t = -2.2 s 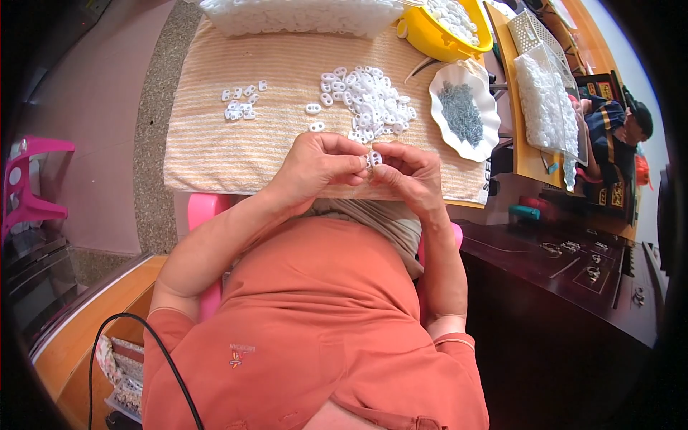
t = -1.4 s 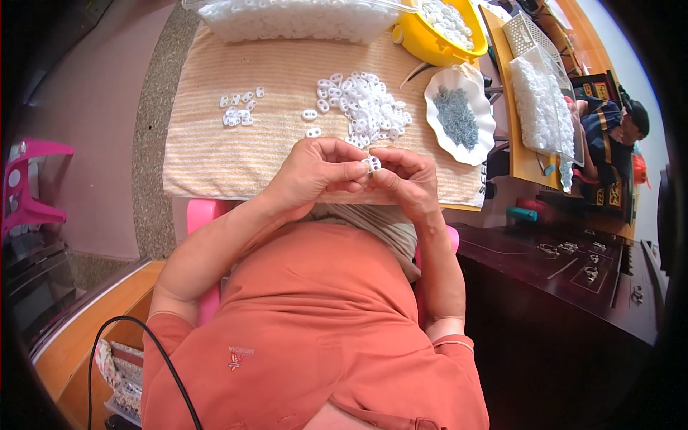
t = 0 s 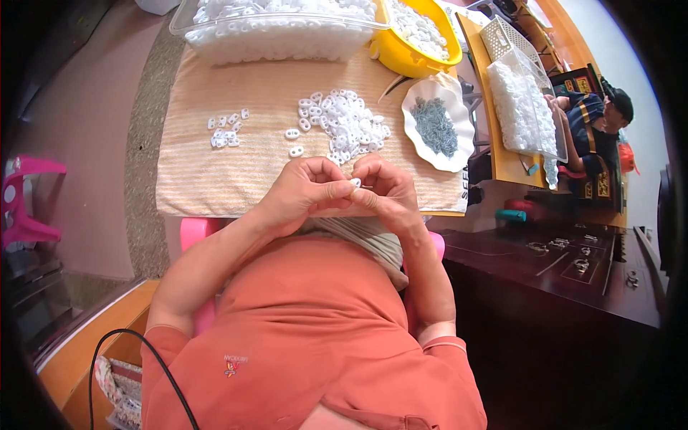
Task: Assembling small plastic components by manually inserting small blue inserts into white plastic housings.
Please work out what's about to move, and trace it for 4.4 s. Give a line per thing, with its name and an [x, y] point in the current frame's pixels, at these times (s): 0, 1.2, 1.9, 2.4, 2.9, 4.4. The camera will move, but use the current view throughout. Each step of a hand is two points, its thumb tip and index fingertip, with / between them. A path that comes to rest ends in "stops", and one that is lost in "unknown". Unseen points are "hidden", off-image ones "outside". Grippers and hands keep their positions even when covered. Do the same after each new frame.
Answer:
left hand: [348, 185]/[344, 184] [277, 113]/[274, 114] [244, 119]/[236, 119] [247, 115]/[242, 113] [261, 111]/[256, 107] [278, 122]/[275, 118]
right hand: [355, 193]/[354, 180] [346, 109]/[346, 100] [387, 152]/[389, 143] [427, 158]/[430, 151] [433, 170]/[443, 154] [437, 146]/[436, 141]

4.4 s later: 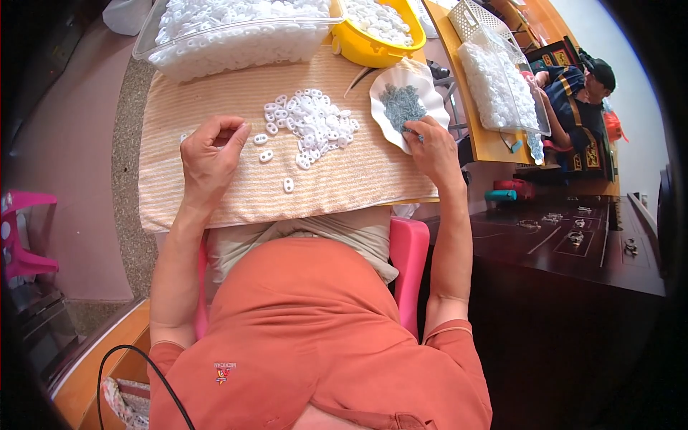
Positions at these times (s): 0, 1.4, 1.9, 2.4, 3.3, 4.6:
left hand: [245, 129]/[241, 125] [255, 133]/[250, 129] [263, 137]/[259, 134] [274, 145]/[273, 139] [288, 156]/[291, 149] [305, 173]/[306, 170]
right hand: [411, 132]/[409, 128] [411, 133]/[412, 130] [413, 129]/[414, 128] [412, 128]/[414, 127] [415, 126]/[417, 123] [317, 173]/[312, 171]

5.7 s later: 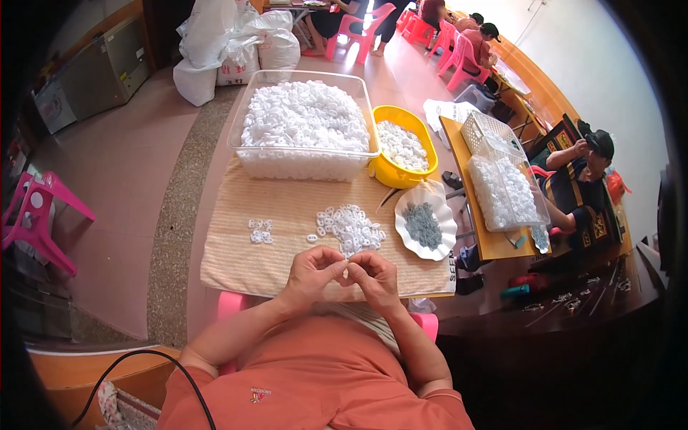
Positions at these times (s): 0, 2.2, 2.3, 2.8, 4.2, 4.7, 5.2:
tiny blue-grey spring insert: hidden hidden [440, 243] [350, 265] stops
right hand: [353, 265]/[349, 265] [431, 231]/[434, 232] [432, 232]/[435, 232] [356, 273]/[353, 265] stops

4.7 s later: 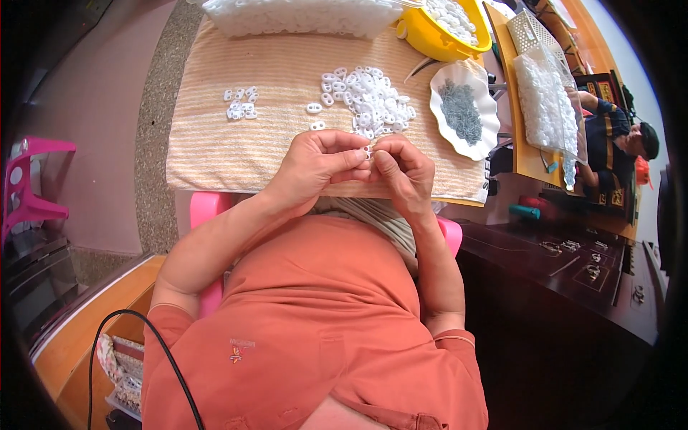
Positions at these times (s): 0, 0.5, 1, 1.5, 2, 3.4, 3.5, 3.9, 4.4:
right hand: [379, 154]/[375, 153] [379, 156]/[377, 153] [379, 156]/[376, 154] [379, 156]/[377, 155] [378, 158]/[375, 157] [383, 159]/[382, 155] [394, 151]/[391, 148] [400, 135]/[406, 125] [398, 141]/[404, 134]

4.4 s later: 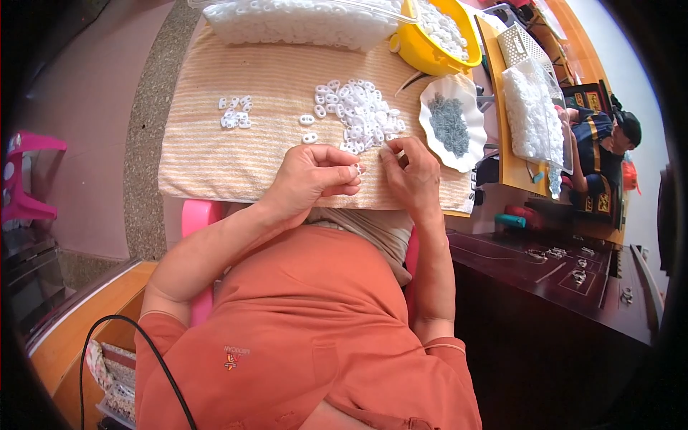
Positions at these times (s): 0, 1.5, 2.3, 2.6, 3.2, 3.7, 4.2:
white oval two-hole plastic housing: [387, 147] [387, 158] [383, 160] [387, 165] [384, 166] [377, 168] [374, 170]
right hand: [388, 154]/[393, 147] [381, 167]/[384, 152] [387, 164]/[388, 159] [385, 168]/[386, 160] [385, 173]/[384, 158] [375, 179]/[375, 159] [373, 180]/[372, 161]

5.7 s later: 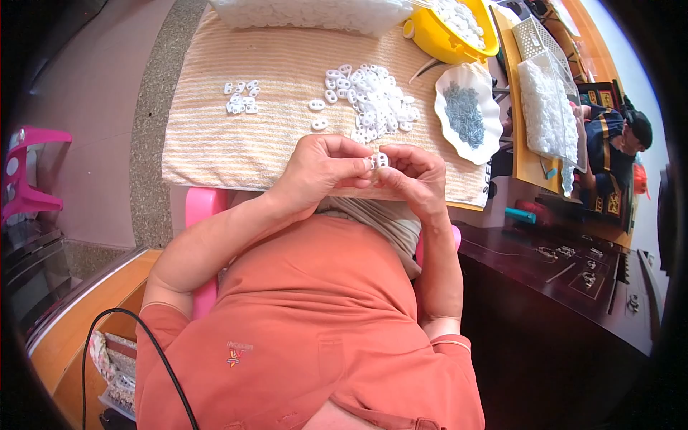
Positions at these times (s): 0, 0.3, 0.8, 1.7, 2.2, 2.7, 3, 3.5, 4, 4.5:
left hand: [367, 163]/[371, 157] [368, 163]/[370, 157] [370, 165]/[372, 158] [373, 167]/[374, 165] [374, 171]/[371, 170] [377, 172]/[371, 173] [374, 165]/[376, 162] [332, 113]/[331, 106] [326, 112]/[325, 107] [362, 149]/[361, 143]
right hand: [381, 171]/[381, 150] [379, 172]/[378, 151] [381, 173]/[378, 154] [389, 180]/[386, 155] [384, 184]/[387, 162] [381, 189]/[383, 164] [395, 162]/[397, 153] [431, 83]/[435, 72] [385, 138]/[386, 128] [373, 153]/[372, 147]

